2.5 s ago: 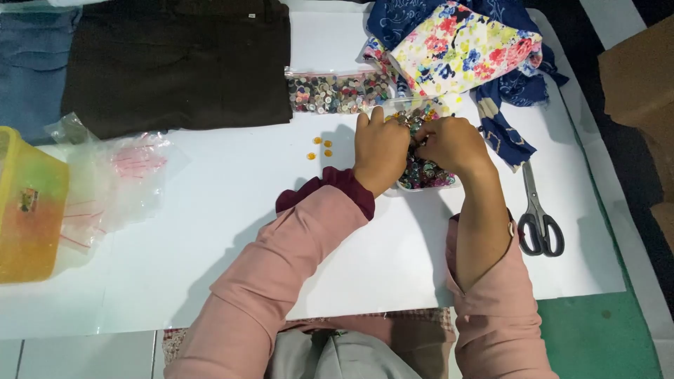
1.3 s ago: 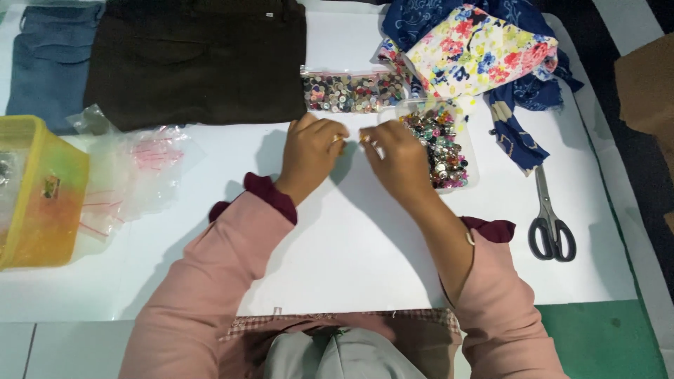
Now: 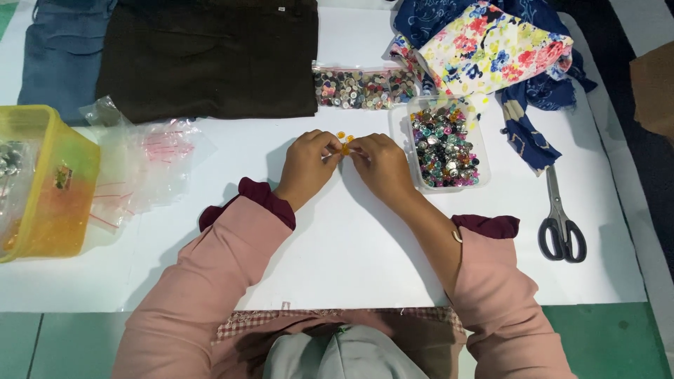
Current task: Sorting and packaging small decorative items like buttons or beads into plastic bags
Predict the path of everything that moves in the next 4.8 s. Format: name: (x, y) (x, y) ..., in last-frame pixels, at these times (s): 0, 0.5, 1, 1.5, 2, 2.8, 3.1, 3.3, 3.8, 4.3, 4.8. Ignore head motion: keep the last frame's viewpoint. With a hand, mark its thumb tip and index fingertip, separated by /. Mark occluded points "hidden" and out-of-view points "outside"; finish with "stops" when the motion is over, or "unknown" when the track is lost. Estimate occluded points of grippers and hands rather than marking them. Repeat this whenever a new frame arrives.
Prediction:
orange button: hidden hidden hidden hidden hidden (403, 141) (341, 152) (332, 159) stops
orange button: hidden hidden hidden hidden hidden (416, 117) (369, 147) (361, 155) hidden hidden hidden
left hand: (336, 156)/(338, 150) (380, 163)/(381, 158) (441, 154)/(448, 151) (443, 155)/(454, 143) (443, 159)/(448, 151) (407, 148)/(409, 137) (347, 155)/(349, 151) (331, 166)/(332, 157) (334, 168)/(332, 158) (320, 172)/(327, 153) (322, 174)/(327, 155)
right hand: (357, 154)/(352, 146) (466, 151)/(463, 145) (474, 164)/(463, 157) (469, 162)/(465, 154) (474, 151)/(471, 149) (433, 122)/(427, 114) (377, 147)/(367, 141) (370, 155)/(361, 149) (357, 163)/(353, 160) (291, 216)/(274, 202) (300, 203)/(298, 200)

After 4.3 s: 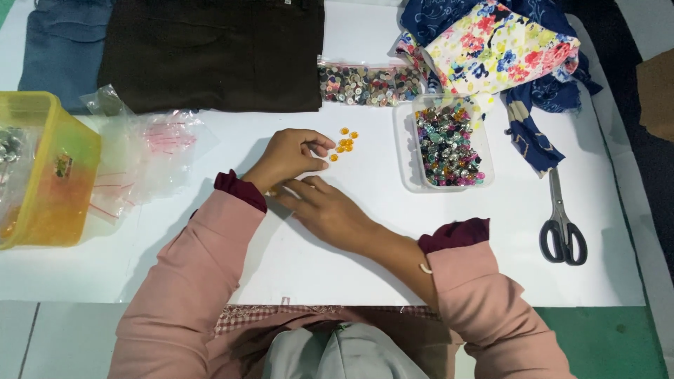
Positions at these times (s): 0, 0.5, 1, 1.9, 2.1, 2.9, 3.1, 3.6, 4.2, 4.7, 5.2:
small clear zip bag: hidden hidden hidden (105, 205) (110, 206) (130, 217) (171, 207) (258, 140) (294, 133) (291, 147) (299, 147)
left hand: (323, 167)/(330, 147) (325, 169)/(330, 150) (310, 169)/(314, 153) (107, 222)/(105, 217) (112, 223)/(96, 207) (145, 227)/(123, 221) (177, 219)/(170, 221) (248, 138)/(248, 138) (296, 138)/(293, 138) (319, 154)/(285, 115) (321, 154)/(301, 129)
right hand: (293, 210)/(276, 195) (302, 197)/(300, 194) (347, 164)/(349, 154) (147, 202)/(122, 193) (143, 198)/(134, 193) (148, 214)/(149, 211) (190, 200)/(189, 201) (275, 134)/(281, 117) (297, 124)/(297, 125) (304, 144)/(299, 136) (312, 142)/(309, 133)

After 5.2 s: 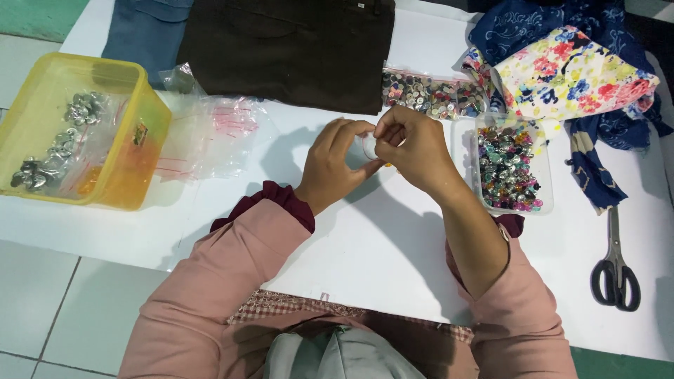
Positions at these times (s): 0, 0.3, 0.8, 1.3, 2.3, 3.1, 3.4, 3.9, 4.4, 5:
left hand: (384, 158)/(373, 130) (373, 150)/(367, 122) (373, 151)/(369, 120) stops
right hand: (378, 145)/(376, 135) (399, 147)/(402, 146) (403, 169)/(399, 166) (393, 166)/(390, 158) (401, 158)/(398, 151) (380, 132)/(383, 118) (372, 138)/(375, 124) (407, 147)/(401, 143) (401, 138)/(396, 130) (370, 140)/(368, 124)

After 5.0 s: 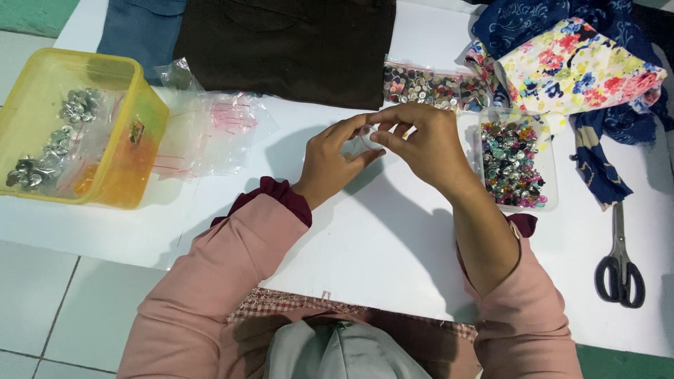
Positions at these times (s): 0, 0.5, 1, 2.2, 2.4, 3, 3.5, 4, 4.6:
small clear zip bag: (363, 142) (368, 140) (367, 140) (347, 151) (312, 164) (73, 200) (94, 177) (89, 171) (103, 168)
left hand: (377, 151)/(369, 119) (379, 154)/(374, 119) (379, 151)/(373, 114) (368, 166)/(357, 104) (320, 175)/(308, 122) (79, 224)/(8, 185) outside (43, 187)/(58, 191) (28, 189)/(18, 178)
right hand: (373, 135)/(370, 118) (407, 141)/(403, 125) (386, 128)/(386, 117) (353, 145)/(353, 138) (316, 153)/(319, 142) (90, 210)/(94, 198) (72, 178)/(74, 175) (78, 160)/(69, 151) (88, 165)/(85, 157)

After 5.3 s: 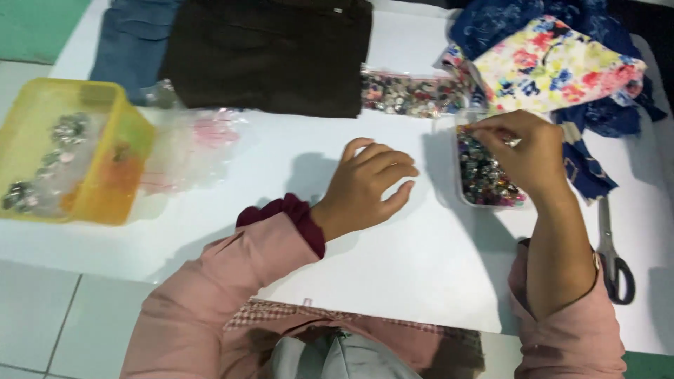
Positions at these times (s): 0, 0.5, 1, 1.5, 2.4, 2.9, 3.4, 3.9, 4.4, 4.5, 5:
dark silver button: hidden hidden hidden hidden hidden hidden hidden hidden (478, 141) (479, 141) (451, 144)
left hand: (411, 180)/(415, 177) (463, 156)/(463, 146) (472, 154)/(474, 149) (472, 157)/(473, 155) (368, 152)/(367, 154) (372, 151)/(370, 143) (449, 167)/(453, 160) (468, 167)/(475, 152) (478, 141)/(482, 134) (477, 146)/(481, 130) (449, 147)/(454, 142)
right hand: (478, 130)/(476, 125) (495, 155)/(492, 144) (491, 159)/(491, 151) (487, 157)/(488, 151) (392, 161)/(388, 155) (420, 147)/(415, 141) (489, 177)/(487, 169) (492, 162)/(489, 153) (485, 151)/(484, 140) (496, 157)/(492, 149) (494, 159)/(494, 152)

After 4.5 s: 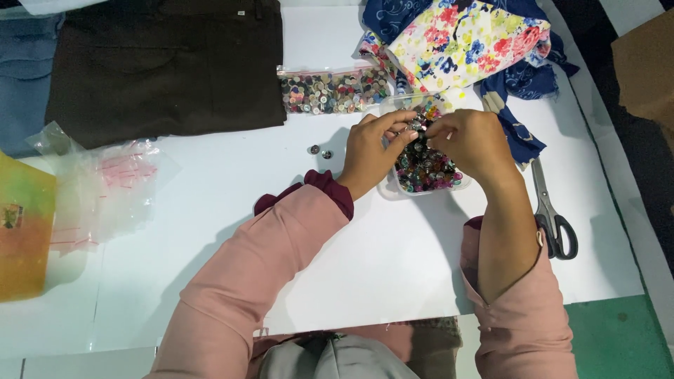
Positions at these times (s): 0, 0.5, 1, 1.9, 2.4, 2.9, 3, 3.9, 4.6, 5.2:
dark silver button: (415, 126) (387, 135) (308, 149) (314, 150) (317, 150) (317, 150) (317, 150) (317, 150) (317, 150) hidden
left hand: (413, 132)/(414, 116) (386, 138)/(388, 133) (300, 152)/(302, 143) (338, 152)/(345, 141) (410, 148)/(409, 147) (406, 147)/(412, 138) (405, 147)/(414, 132) (412, 146)/(413, 137) (408, 137)/(411, 128) (378, 139)/(383, 132)
right hand: (437, 139)/(432, 132) (436, 141)/(435, 134) (333, 162)/(326, 160) (400, 123)/(392, 116) (429, 153)/(422, 144) (423, 150)/(420, 143) (419, 153)/(418, 143) (416, 138)/(418, 138) (432, 149)/(429, 138) (418, 124)/(418, 119)

